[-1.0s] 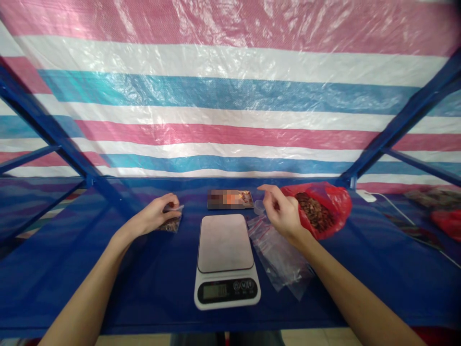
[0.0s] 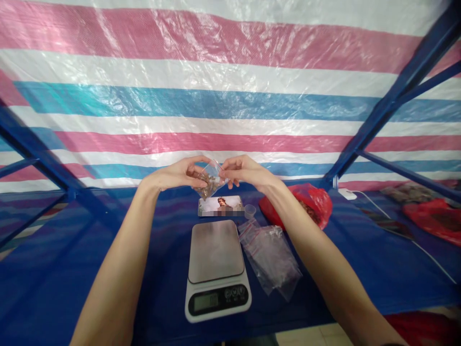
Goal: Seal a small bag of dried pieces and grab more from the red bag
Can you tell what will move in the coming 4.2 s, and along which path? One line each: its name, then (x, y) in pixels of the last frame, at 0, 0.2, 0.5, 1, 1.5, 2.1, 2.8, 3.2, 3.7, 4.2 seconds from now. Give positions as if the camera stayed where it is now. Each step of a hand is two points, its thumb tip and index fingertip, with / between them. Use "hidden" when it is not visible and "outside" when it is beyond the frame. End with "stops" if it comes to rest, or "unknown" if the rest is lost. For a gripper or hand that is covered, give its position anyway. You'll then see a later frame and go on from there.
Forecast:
small clear zip bag: (210, 179) (215, 180) (217, 178) (218, 179) (222, 181) (214, 183) (227, 172) (219, 165) (260, 184) (319, 201)
left hand: (209, 187)/(215, 168) (209, 178)/(209, 166) (224, 173)/(216, 186) (225, 173)/(224, 186) (223, 180)/(227, 184) (217, 183)/(220, 190) (222, 178)/(218, 184) (212, 164)/(206, 174) (222, 171)/(212, 188) (209, 172)/(211, 176)
right hand: (217, 177)/(220, 177) (216, 181)/(221, 183) (218, 177)/(221, 178) (211, 183)/(218, 182) (209, 166)/(221, 176) (215, 175)/(220, 183) (225, 175)/(223, 169) (227, 155)/(222, 162) (269, 187)/(267, 188) (327, 201)/(333, 202)

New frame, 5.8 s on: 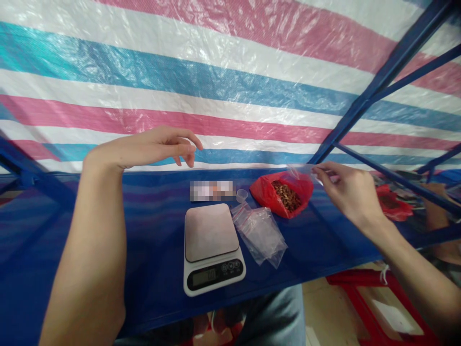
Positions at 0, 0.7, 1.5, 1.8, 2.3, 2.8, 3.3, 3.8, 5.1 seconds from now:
small clear zip bag: (300, 174) (257, 226) (261, 231) stops
left hand: (197, 150)/(199, 156) (200, 155)/(202, 156) (170, 187)/(158, 199) (160, 195)/(149, 201) (147, 197)/(141, 203) (155, 192)/(150, 196) (149, 198)/(162, 189) (155, 187)/(157, 186) (162, 187)/(166, 190)
right hand: (318, 170)/(314, 171) (254, 253)/(244, 228) (257, 184)/(267, 190) (261, 194)/(273, 197) (263, 192)/(273, 193) (252, 190)/(248, 187) (258, 190)/(252, 175) (260, 193)/(251, 174) (253, 183)/(249, 179)

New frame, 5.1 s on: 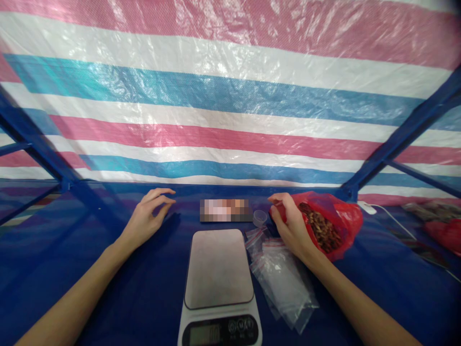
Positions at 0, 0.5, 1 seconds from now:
left hand: (171, 203)/(175, 206) (164, 209)/(159, 217) (155, 214)/(152, 223)
right hand: (273, 206)/(269, 201) (282, 210)/(276, 205) (289, 226)/(287, 231)

